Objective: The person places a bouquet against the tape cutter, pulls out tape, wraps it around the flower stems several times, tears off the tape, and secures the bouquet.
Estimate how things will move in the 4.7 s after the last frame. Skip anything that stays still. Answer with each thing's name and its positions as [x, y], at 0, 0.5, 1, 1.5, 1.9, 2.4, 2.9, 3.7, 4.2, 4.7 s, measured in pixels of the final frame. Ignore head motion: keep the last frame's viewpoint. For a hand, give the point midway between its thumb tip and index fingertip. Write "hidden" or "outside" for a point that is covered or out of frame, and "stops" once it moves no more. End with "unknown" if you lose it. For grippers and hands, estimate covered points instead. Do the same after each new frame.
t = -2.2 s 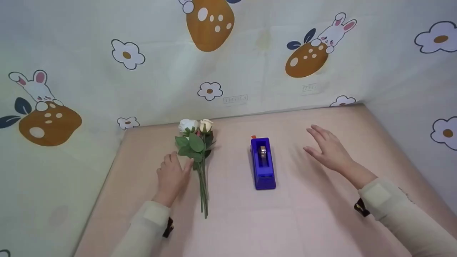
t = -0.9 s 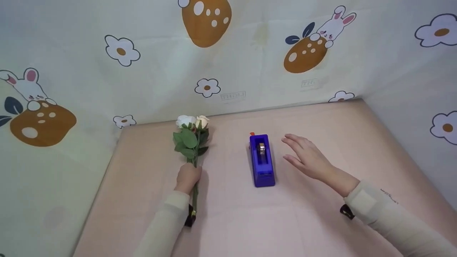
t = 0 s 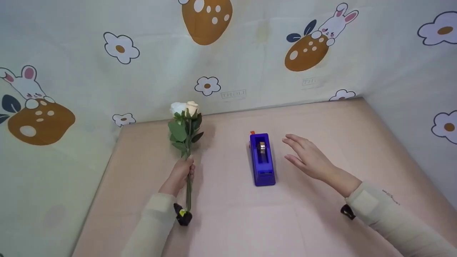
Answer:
bouquet of artificial flowers: [187, 134] [199, 120] [212, 133] [206, 141] [207, 149] [220, 190] [237, 201] [231, 206] [238, 203] [238, 203]
left hand: [191, 162] [210, 155] [237, 162] [235, 166] [250, 174] [252, 212] [236, 198] [233, 180] [242, 148] [253, 147]
right hand: [282, 150] [269, 154] [250, 186] [250, 191] [261, 184] [274, 194] [276, 195] [285, 195] [275, 168] [268, 174]

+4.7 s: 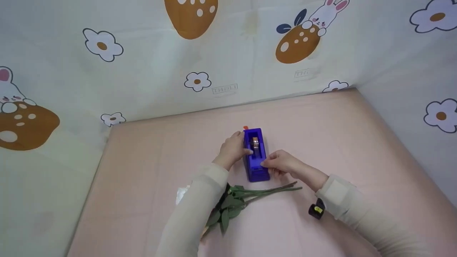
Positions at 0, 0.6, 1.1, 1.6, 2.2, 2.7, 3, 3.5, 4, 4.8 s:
right hand: [262, 169] [261, 168] [261, 165] [262, 165] [269, 179] [264, 190] [266, 193] [263, 200] stops

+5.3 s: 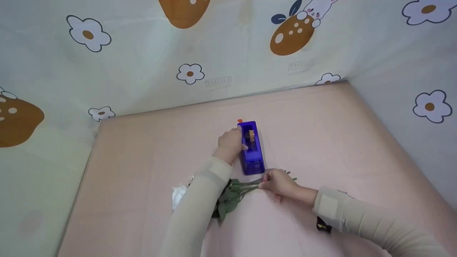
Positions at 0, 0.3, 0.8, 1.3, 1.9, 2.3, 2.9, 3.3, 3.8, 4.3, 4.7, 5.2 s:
bouquet of artificial flowers: [228, 196] [228, 196] [228, 196] [228, 196] [228, 196] [229, 196] [228, 196] [218, 195] [217, 195] [213, 186] [211, 175] [211, 174]
right hand: [260, 188] [259, 189] [261, 188] [268, 180] [267, 182] [266, 180] [266, 183] [266, 183] [265, 183] [262, 185] [258, 189] [255, 192]

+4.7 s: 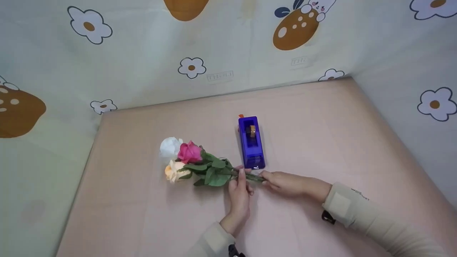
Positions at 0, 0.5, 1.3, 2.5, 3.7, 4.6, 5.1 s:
bouquet of artificial flowers: [211, 169] [211, 168] [212, 158] [209, 155] [214, 153] [211, 155] [209, 155]
left hand: [240, 170] [245, 173] [239, 169] [239, 172] [240, 177] [244, 177] [246, 178]
right hand: [258, 184] [255, 188] [252, 193] [258, 201] [244, 188] [245, 187] [245, 191]

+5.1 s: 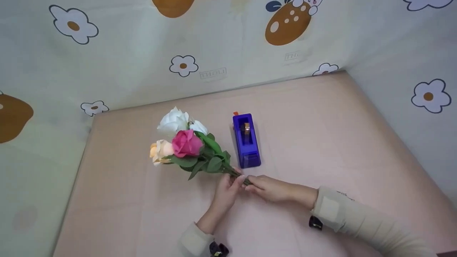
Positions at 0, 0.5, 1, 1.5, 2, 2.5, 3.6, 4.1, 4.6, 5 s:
bouquet of artificial flowers: [204, 155] [202, 158] [204, 165] [204, 164] [205, 162] [206, 160] [212, 153] [208, 159] [207, 155] [200, 168]
right hand: [241, 190] [243, 192] [253, 177] [249, 171] [245, 172] [243, 172] [246, 175] [244, 177] [244, 174] [248, 176]

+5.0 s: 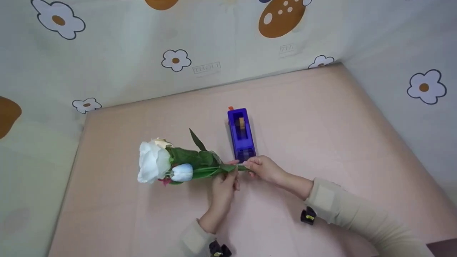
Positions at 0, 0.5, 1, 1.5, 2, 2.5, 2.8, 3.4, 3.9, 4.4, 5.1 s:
bouquet of artificial flowers: [194, 164] [192, 165] [193, 155] [198, 141] [196, 144] [191, 150] [194, 146] [197, 142] [194, 141] [198, 138] [192, 145]
left hand: [235, 166] [234, 167] [233, 165] [232, 165] [239, 159] [232, 159] [232, 158] [234, 159] [230, 156] [234, 158] [234, 156]
right hand: [243, 171] [241, 170] [238, 167] [238, 170] [236, 166] [236, 165] [235, 164] [237, 164] [237, 165] [235, 162] [239, 164]

